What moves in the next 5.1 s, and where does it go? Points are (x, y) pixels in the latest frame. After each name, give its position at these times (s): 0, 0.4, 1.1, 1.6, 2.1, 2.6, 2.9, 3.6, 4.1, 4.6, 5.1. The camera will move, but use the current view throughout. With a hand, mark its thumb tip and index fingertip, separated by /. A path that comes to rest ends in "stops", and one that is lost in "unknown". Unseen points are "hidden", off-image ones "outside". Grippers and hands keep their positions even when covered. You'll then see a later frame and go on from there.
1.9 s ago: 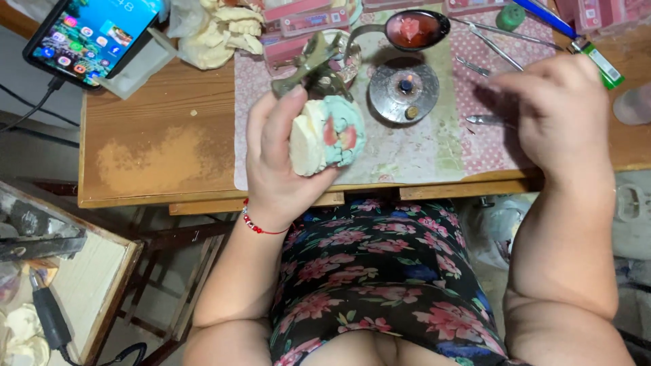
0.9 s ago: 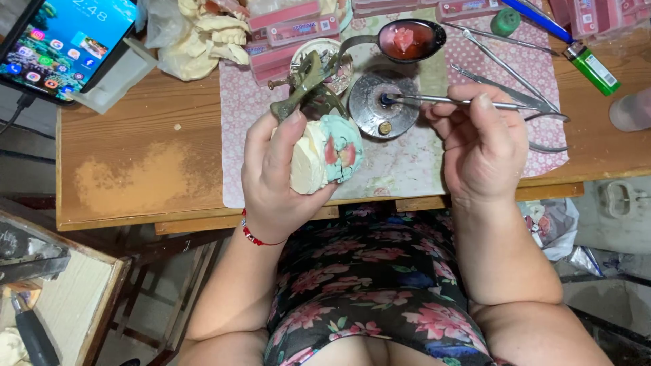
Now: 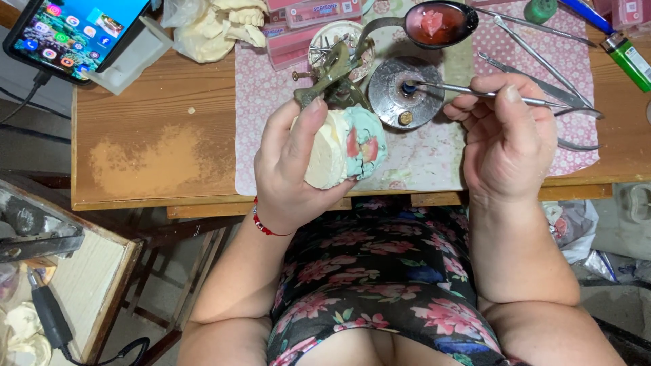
metal wax knife with pointed ends: (488, 96) (487, 94) (489, 96) (489, 95) (489, 96) (488, 96) (492, 103) (447, 160) (456, 156) stops
right hand: (507, 89)/(486, 85) (507, 88)/(485, 85) (507, 91)/(486, 85) (509, 91)/(487, 87) (509, 90)/(486, 85) (507, 92)/(486, 87) (523, 98)/(495, 95) (471, 171)/(447, 162) (486, 166)/(457, 157) (490, 165)/(453, 156) (494, 162)/(452, 155)

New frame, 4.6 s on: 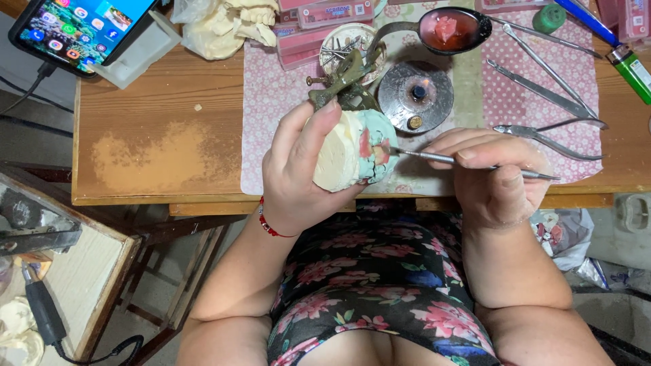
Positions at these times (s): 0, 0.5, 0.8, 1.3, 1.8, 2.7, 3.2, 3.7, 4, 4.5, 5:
metal wax knife with pointed ends: (472, 164) (473, 164) (466, 168) (464, 167) (459, 158) (457, 152) (458, 148) (549, 62) (548, 67) (502, 95) (501, 158)
left hand: (365, 174)/(330, 111) (367, 174)/(328, 112) (371, 176)/(330, 112) (369, 175)/(328, 112) (371, 180)/(328, 113) (370, 189)/(326, 108) (370, 193)/(320, 110) (373, 188)/(314, 107) (373, 190)/(311, 107) stops
right hand: (504, 171)/(465, 162) (509, 169)/(465, 160) (493, 175)/(461, 168) (490, 172)/(457, 166) (491, 153)/(459, 153) (494, 146)/(456, 144) (492, 144)/(459, 141) (578, 50)/(540, 48) (580, 55)/(544, 56) (528, 83)/(493, 85) (542, 153)/(500, 150)

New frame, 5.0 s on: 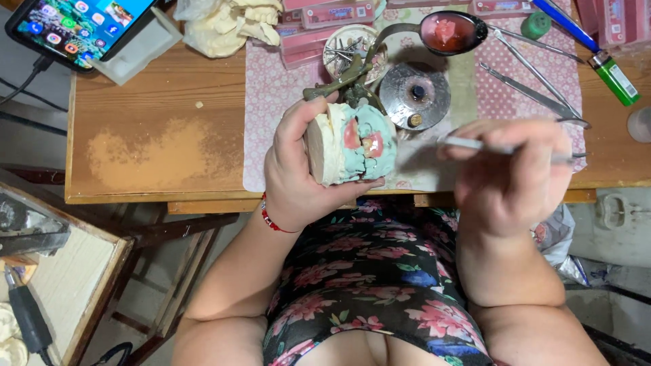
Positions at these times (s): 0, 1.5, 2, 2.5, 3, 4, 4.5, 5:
metal wax knife with pointed ends: (498, 148) (463, 166) (491, 162) (535, 63) (504, 126) (481, 150) (472, 164) (478, 159)
right hand: (537, 142)/(497, 141) (483, 171)/(456, 163) (516, 168)/(483, 152) (565, 48)/(529, 50) (546, 115)/(499, 117) (503, 147)/(474, 143) (496, 165)/(465, 159) (504, 159)/(477, 155)

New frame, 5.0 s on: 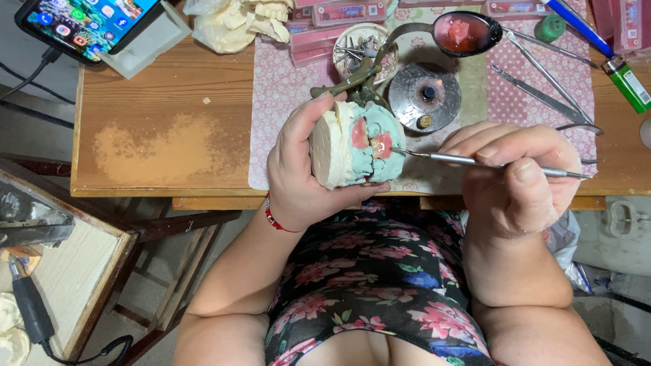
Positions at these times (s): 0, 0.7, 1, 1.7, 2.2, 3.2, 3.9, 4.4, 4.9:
metal wax knife with pointed ends: (490, 164) (493, 187) (492, 188) (487, 177) (487, 165) (600, 73) (499, 108) stops
long double-ended metal spatula: (551, 77) (551, 77) (551, 77) (551, 77) (551, 77) (551, 77) (551, 77) (560, 69) (538, 155)
left hand: (383, 188)/(320, 102) (384, 187)/(320, 102) (385, 184)/(320, 100) (384, 184)/(319, 100) (384, 186)/(320, 101) (376, 191)/(317, 104) (381, 186)/(319, 98) (392, 184)/(330, 101) (383, 190)/(333, 105)
right hand: (517, 165)/(488, 160) (527, 190)/(479, 181) (526, 201)/(478, 178) (515, 188)/(473, 168) (516, 170)/(481, 157) (630, 75)/(578, 67) (531, 92)/(523, 83) (579, 90)/(565, 74) (512, 144)/(547, 130)

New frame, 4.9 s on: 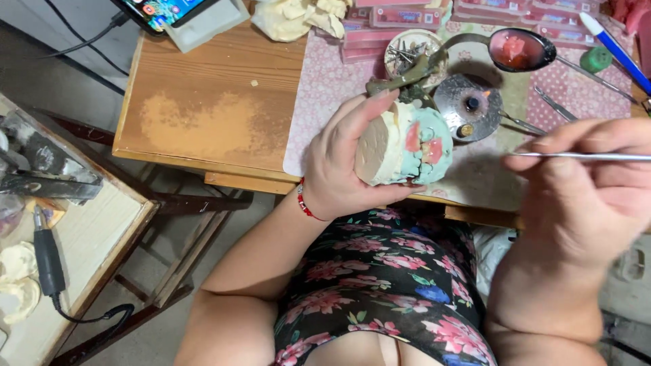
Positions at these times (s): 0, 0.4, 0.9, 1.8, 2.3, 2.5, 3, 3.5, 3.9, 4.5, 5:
long double-ended metal spatula: (605, 157) (556, 162) (548, 167) (531, 168) (545, 164) (544, 166) (545, 163) (556, 156) outside outside (582, 100)
left hand: (420, 188)/(388, 98) (416, 185)/(378, 102) (416, 181)/(376, 102) (417, 182)/(380, 106) (420, 186)/(378, 104) (419, 189)/(376, 102) (422, 181)/(391, 100) (421, 188)/(394, 105) (418, 186)/(380, 100) (414, 189)/(374, 100) (412, 182)/(359, 102)
right hand: (556, 159)/(594, 150) (486, 165)/(519, 162) (474, 169)/(500, 170) (461, 171)/(490, 169) (477, 167)/(503, 166) (470, 166)/(497, 164) (470, 164)/(497, 162) (496, 155)/(514, 151) (578, 36)/(617, 43) outside/(630, 34) (601, 105)/(602, 101)

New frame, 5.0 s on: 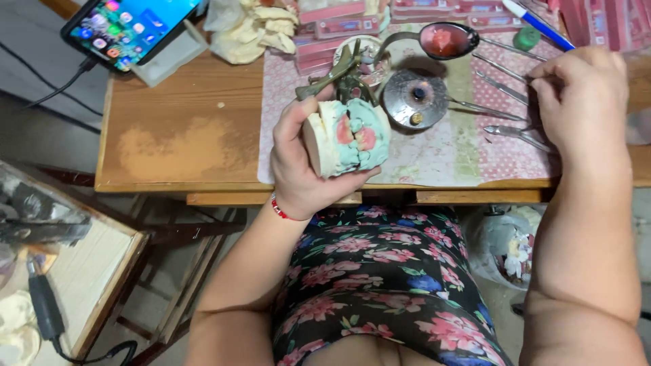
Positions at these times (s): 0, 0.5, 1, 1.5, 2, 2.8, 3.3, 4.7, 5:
plaster dental model on metal articulator: (345, 129) (362, 130) (352, 150) (332, 160) (332, 142) (331, 137) stops
long double-ended metal spatula: (519, 77) (506, 89) (506, 89) (506, 89) (506, 89) (496, 134) (427, 130) (424, 126) (421, 132)
left hand: (374, 171)/(308, 105) (392, 197)/(309, 136) (321, 193)/(257, 158) (316, 173)/(307, 121) (332, 179)/(305, 114) (347, 167)/(314, 126) (341, 165)/(315, 124) stops
right hand: (539, 79)/(538, 76) (355, 199)/(399, 82) (362, 188)/(375, 98) (347, 193)/(350, 114) (484, 98)/(490, 96) (445, 140)/(452, 138) (385, 133)/(407, 129) (383, 131)/(405, 129) (377, 133)/(396, 134)

